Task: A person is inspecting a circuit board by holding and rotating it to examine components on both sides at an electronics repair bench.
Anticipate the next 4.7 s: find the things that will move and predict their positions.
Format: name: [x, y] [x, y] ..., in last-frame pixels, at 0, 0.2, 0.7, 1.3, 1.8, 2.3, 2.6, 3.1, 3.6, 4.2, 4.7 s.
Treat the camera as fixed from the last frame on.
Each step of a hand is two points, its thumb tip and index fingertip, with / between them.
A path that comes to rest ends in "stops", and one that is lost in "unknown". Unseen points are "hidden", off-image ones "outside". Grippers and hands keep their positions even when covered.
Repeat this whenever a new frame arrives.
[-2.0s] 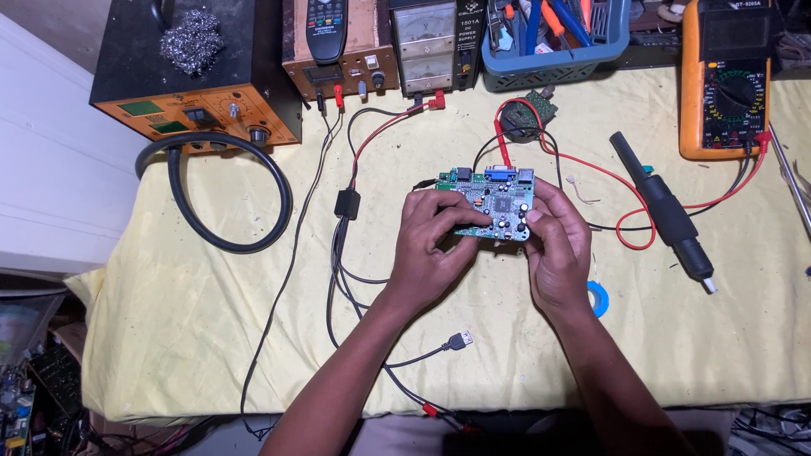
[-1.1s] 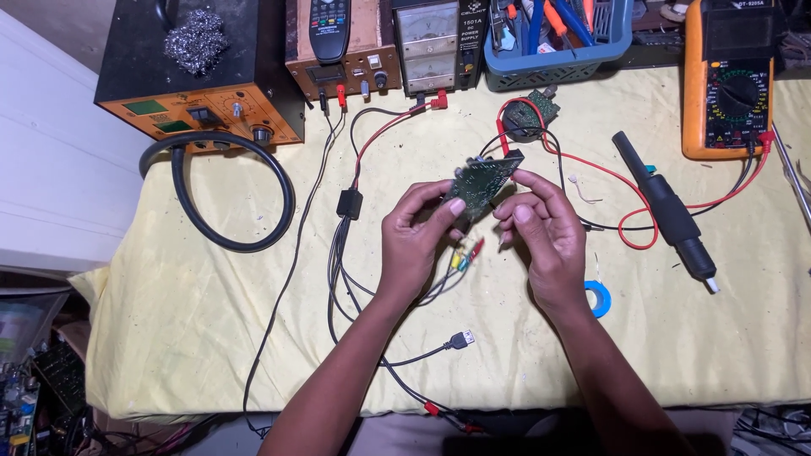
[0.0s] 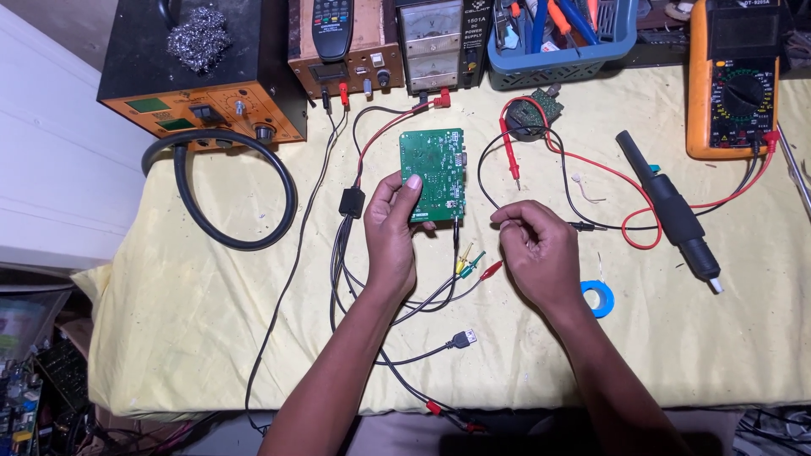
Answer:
green circuit board: [433, 175] [426, 174] [434, 174] [436, 177] [448, 184] stops
red alligator clip lead: [492, 270] [492, 270] [492, 258] [460, 240] [468, 223] [469, 221] [466, 221] [461, 226] stops
left hand: [416, 179]/[418, 173] [408, 178]/[410, 174] [415, 178]/[413, 169] [417, 178]/[411, 171] [430, 182]/[425, 176] stops
right hand: [512, 228]/[492, 223] [488, 257]/[483, 254] [480, 273]/[477, 264] [463, 245]/[459, 216] [469, 225]/[471, 213] [472, 225]/[472, 214] [470, 225]/[468, 213] [468, 227]/[461, 219] [466, 235]/[460, 225] stops

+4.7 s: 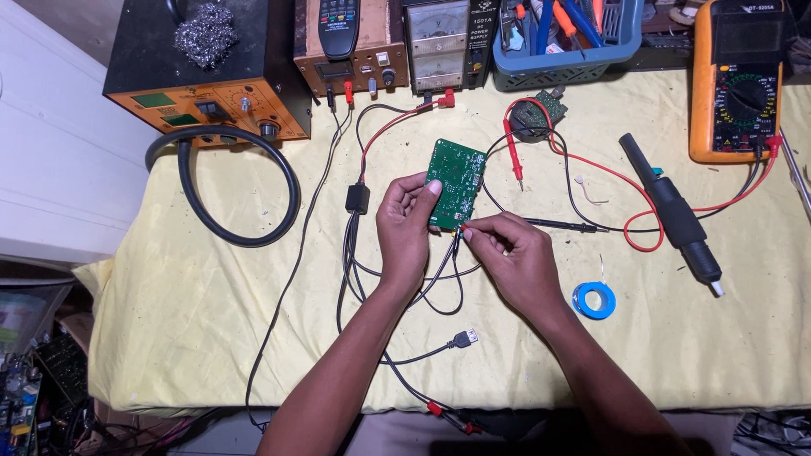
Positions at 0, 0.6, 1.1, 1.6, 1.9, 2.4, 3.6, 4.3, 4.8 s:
green circuit board: [454, 186] [453, 186] [454, 186] [469, 177] [481, 186] [496, 204] [446, 175] [449, 177] [432, 168]
red alligator clip lead: [464, 229] [463, 229] [466, 228] [476, 254] [483, 269] stops
black barrel plug lead: [455, 247] [454, 247] [455, 247] [447, 232] [441, 222] [429, 201] [465, 238] [463, 238] [462, 246]
left hand: [437, 184]/[432, 178] [437, 184]/[432, 178] [438, 184]/[432, 177] [458, 201]/[451, 187] [472, 212]/[476, 208] [494, 237]/[494, 234] [427, 182]/[413, 178] [429, 181]/[413, 178] [412, 177]/[397, 175]
right hand: [469, 234]/[463, 224] [469, 234]/[463, 224] [471, 233]/[465, 225] [486, 238]/[477, 245] [494, 231]/[492, 249] [530, 214]/[524, 178] [473, 227]/[467, 234] [466, 233]/[456, 242] [461, 243]/[452, 248]

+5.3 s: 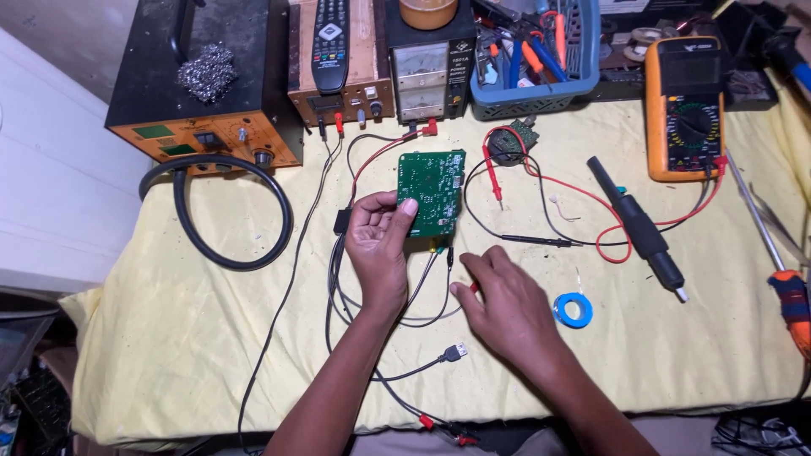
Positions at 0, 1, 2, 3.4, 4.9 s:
green circuit board: [430, 194] [483, 226] [511, 260] [532, 267] [489, 280]
left hand: [412, 200]/[394, 195] [461, 250]/[459, 247] [488, 292]/[500, 289] [503, 283]/[500, 273] [474, 262]/[483, 244]
right hand: [461, 287]/[462, 261] [516, 318]/[502, 309] [562, 270]/[549, 252] [562, 272]/[561, 256] [547, 281]/[543, 275]

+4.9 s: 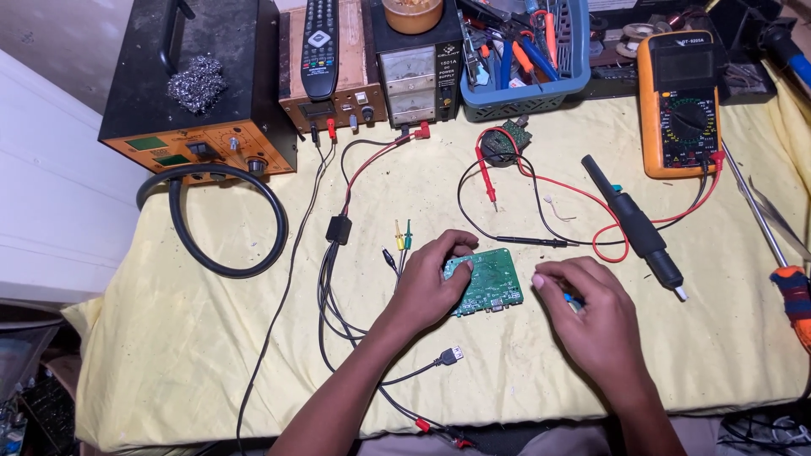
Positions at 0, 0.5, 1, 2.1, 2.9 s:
blue solder spool: [573, 300] [601, 293] [608, 288] stops
right hand: [540, 281]/[537, 276] [581, 303]/[586, 268] [584, 297]/[593, 268] [783, 66]/[777, 66] outside/[774, 85]

